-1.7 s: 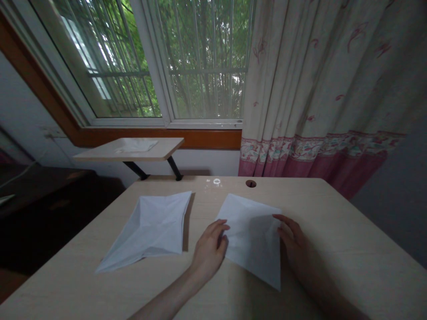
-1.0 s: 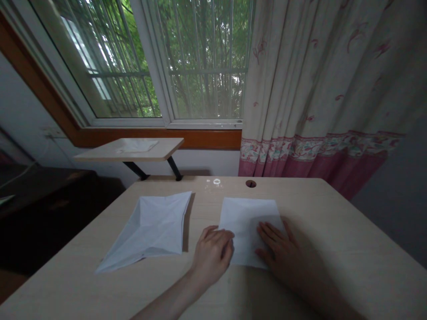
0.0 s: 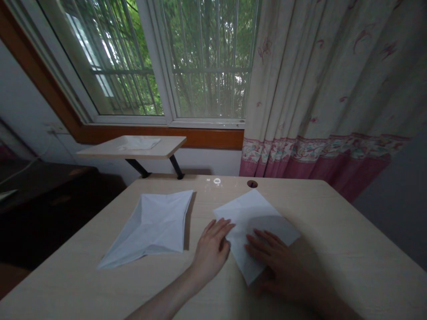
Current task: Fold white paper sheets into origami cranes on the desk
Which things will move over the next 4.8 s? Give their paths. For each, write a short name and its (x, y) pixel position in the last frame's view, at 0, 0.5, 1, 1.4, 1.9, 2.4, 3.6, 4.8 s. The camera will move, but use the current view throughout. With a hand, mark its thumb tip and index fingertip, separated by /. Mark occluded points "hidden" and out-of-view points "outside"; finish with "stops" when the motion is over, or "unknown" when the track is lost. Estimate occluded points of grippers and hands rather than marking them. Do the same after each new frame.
white folded origami paper: (252, 229) (251, 224) (253, 219) (252, 218) (253, 222) (253, 222) (244, 224) (238, 228)
left hand: (223, 241)/(236, 226) (223, 245)/(236, 227) (229, 240)/(236, 230) (234, 237)/(234, 238) (236, 239)/(234, 244) (236, 241)/(234, 244) (235, 249)/(243, 239) (246, 264)/(254, 249)
right hand: (259, 291)/(246, 247) (259, 255)/(249, 249) (269, 233)/(265, 242) (276, 227)/(273, 235) (278, 224)/(276, 232) (275, 224)/(275, 223) (270, 247)/(253, 240) (268, 247)/(253, 247)

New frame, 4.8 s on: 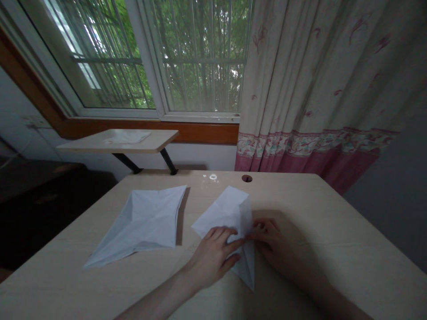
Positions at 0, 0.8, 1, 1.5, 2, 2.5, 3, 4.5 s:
right hand: (261, 240)/(246, 241) (260, 234)/(260, 235) (260, 231)/(262, 237) (259, 235)/(259, 241) (259, 245)/(260, 250) (260, 256)/(261, 259) (259, 268)/(262, 269) (257, 281)/(262, 276)

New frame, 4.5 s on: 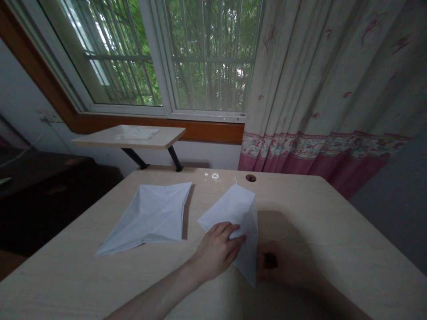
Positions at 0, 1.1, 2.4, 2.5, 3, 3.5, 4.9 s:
left hand: (238, 248)/(247, 239) (243, 259)/(241, 244) (248, 287)/(250, 256) (246, 275)/(248, 252) (237, 242)/(236, 236) (230, 237)/(238, 234) (238, 247)/(249, 234)
right hand: (259, 277)/(264, 273) (263, 238)/(247, 227) (265, 227)/(262, 232) (265, 227)/(262, 232) (264, 226)/(262, 231) (261, 228)/(260, 233) (263, 231)/(254, 226)

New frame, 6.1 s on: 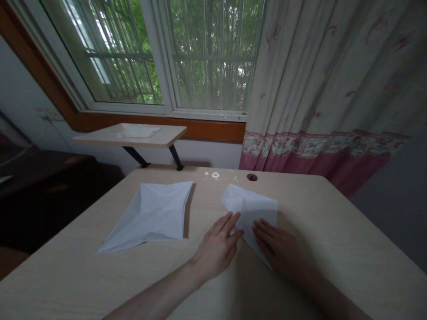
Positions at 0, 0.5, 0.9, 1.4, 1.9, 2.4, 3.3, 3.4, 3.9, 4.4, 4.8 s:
white folded origami paper: (254, 217) (260, 226) (260, 225) (261, 225) (261, 227) stops
left hand: (230, 244)/(244, 234) (233, 249)/(250, 242) (233, 249)/(250, 243) (231, 243)/(243, 240) (235, 239)/(240, 238) (236, 238)/(233, 237) (237, 255)/(237, 228) (237, 256)/(237, 228) (242, 274)/(242, 222) (245, 293)/(244, 221) (250, 301)/(245, 222)
right hand: (262, 240)/(252, 231) (264, 239)/(261, 244) (258, 232)/(261, 241) (257, 233)/(263, 243) (256, 237)/(260, 246) (255, 240)/(258, 248) stops

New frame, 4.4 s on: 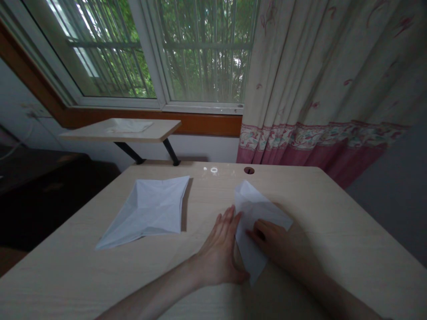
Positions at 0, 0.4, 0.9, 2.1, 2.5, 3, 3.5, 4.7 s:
white folded origami paper: (257, 220) (257, 220) (256, 220) (252, 218) (249, 212) (247, 210) (242, 207) (242, 204)
left hand: (243, 280)/(241, 213) (247, 287)/(242, 214) (241, 251)/(239, 220) (230, 241)/(242, 226) (240, 266)/(255, 254) (239, 243)/(245, 238) (244, 246)/(237, 220) (232, 229)/(236, 227)
right hand: (251, 233)/(255, 239) (252, 231)/(255, 239) (252, 232)/(256, 238) (254, 229)/(257, 238) (257, 226)/(258, 234) (258, 226)/(249, 220) (256, 229)/(247, 218) (268, 223)/(260, 213)

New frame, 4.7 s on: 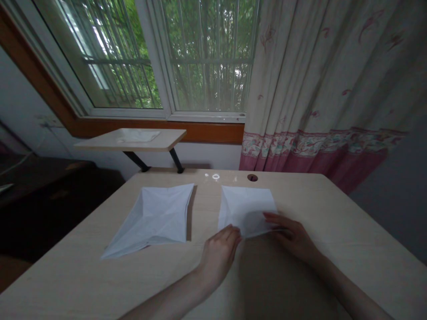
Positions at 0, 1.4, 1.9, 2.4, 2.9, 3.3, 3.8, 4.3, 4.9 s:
white folded origami paper: (247, 212) (253, 215) (251, 214) (249, 212) (243, 217) (241, 218) stops
left hand: (237, 238)/(241, 236) (237, 240)/(244, 231) (234, 240)/(243, 230) (240, 244)/(245, 231) (244, 249)/(249, 245) (242, 250)/(249, 247) (243, 249)/(252, 235) stops
right hand: (274, 232)/(265, 221) (277, 217)/(277, 207) (266, 236)/(257, 234) (269, 233)/(257, 233) (269, 233)/(258, 233) (266, 234)/(256, 234) (264, 234)/(257, 234) (266, 229)/(266, 234) (263, 230)/(268, 236)

